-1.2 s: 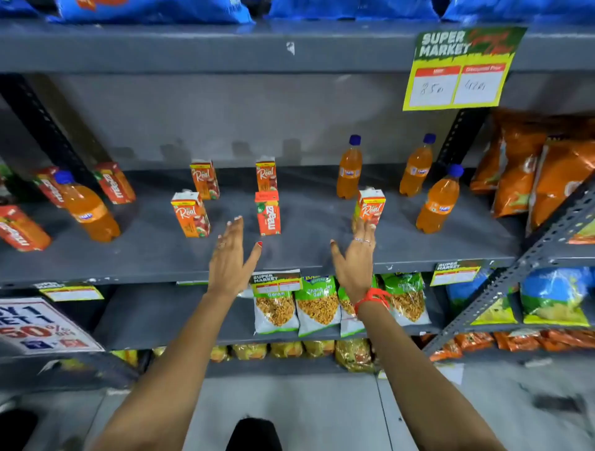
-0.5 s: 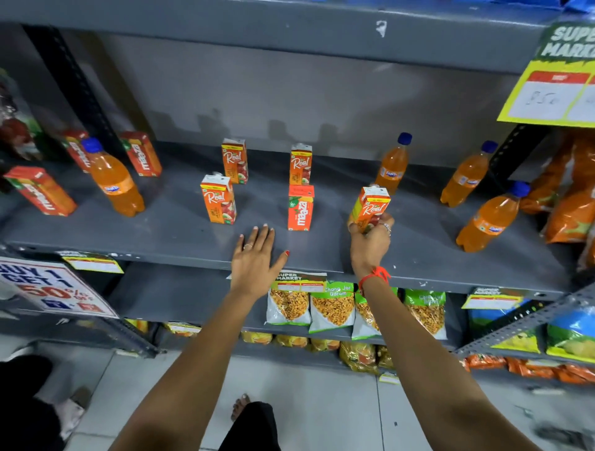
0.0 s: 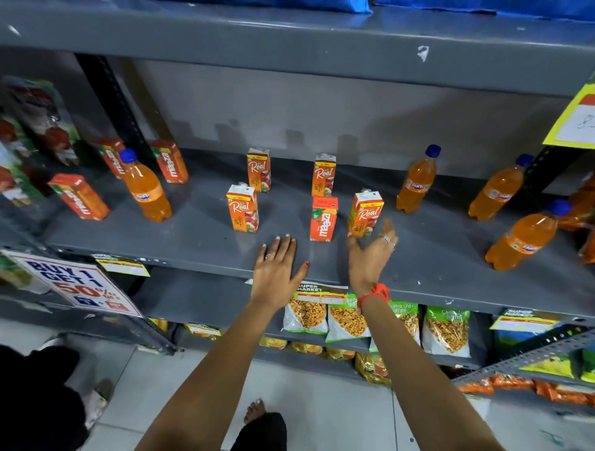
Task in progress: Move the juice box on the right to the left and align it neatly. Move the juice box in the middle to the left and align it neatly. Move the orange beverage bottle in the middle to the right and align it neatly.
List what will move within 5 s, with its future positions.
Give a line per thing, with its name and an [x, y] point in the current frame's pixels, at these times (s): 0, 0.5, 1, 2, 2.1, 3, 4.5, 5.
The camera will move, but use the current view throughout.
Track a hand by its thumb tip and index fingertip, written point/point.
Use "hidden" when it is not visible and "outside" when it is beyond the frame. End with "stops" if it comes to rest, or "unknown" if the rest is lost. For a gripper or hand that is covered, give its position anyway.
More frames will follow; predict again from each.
orange-red Maaza juice box: [324, 219] [323, 218] [216, 223] [200, 190] stops
orange Fanta bottle with blue cap: [146, 189] [146, 189] [146, 189] [146, 189] [146, 189] [193, 225] [429, 225] [427, 231]
left hand: [307, 262]/[291, 239] [219, 253]/[207, 237] [179, 250]/[175, 238] [172, 252]/[168, 234] [148, 247]/[142, 231] [129, 248]/[128, 232] [310, 271]/[302, 251] [275, 267]/[268, 252]
right hand: [349, 234]/[383, 222] [304, 227]/[328, 216] [200, 233]/[223, 225] [142, 205]/[162, 180] [140, 207]/[164, 179] [173, 241]/[199, 218] [406, 241]/[440, 226] [345, 231]/[385, 214]

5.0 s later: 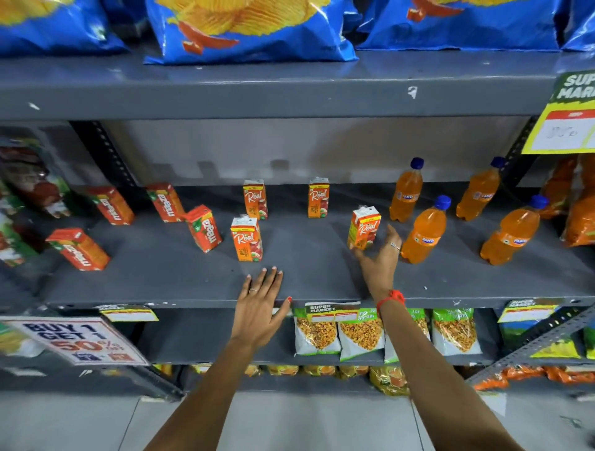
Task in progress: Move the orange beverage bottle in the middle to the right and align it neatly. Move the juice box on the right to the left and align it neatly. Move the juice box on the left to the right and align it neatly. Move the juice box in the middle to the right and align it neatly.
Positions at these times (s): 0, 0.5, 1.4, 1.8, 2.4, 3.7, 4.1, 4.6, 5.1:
Real juice box with white top: [363, 229] [337, 231] [320, 236] stops
orange-red Maaza juice box: [203, 229] [203, 229] [203, 229] [203, 227] [151, 243] stops
left hand: [288, 292]/[276, 278] [240, 288]/[227, 275] [150, 293]/[143, 279] [131, 293]/[131, 279] [105, 275]/[111, 265] [119, 261]/[127, 255] [254, 252]/[261, 240] [294, 243]/[306, 242] [293, 245]/[301, 243]
right hand: [349, 248]/[384, 226] [319, 242]/[346, 234] [227, 267]/[225, 249] [188, 251]/[221, 214] [135, 263]/[161, 245] [196, 288]/[192, 250] [320, 260]/[334, 236] [336, 261]/[330, 235] [339, 260]/[344, 236]

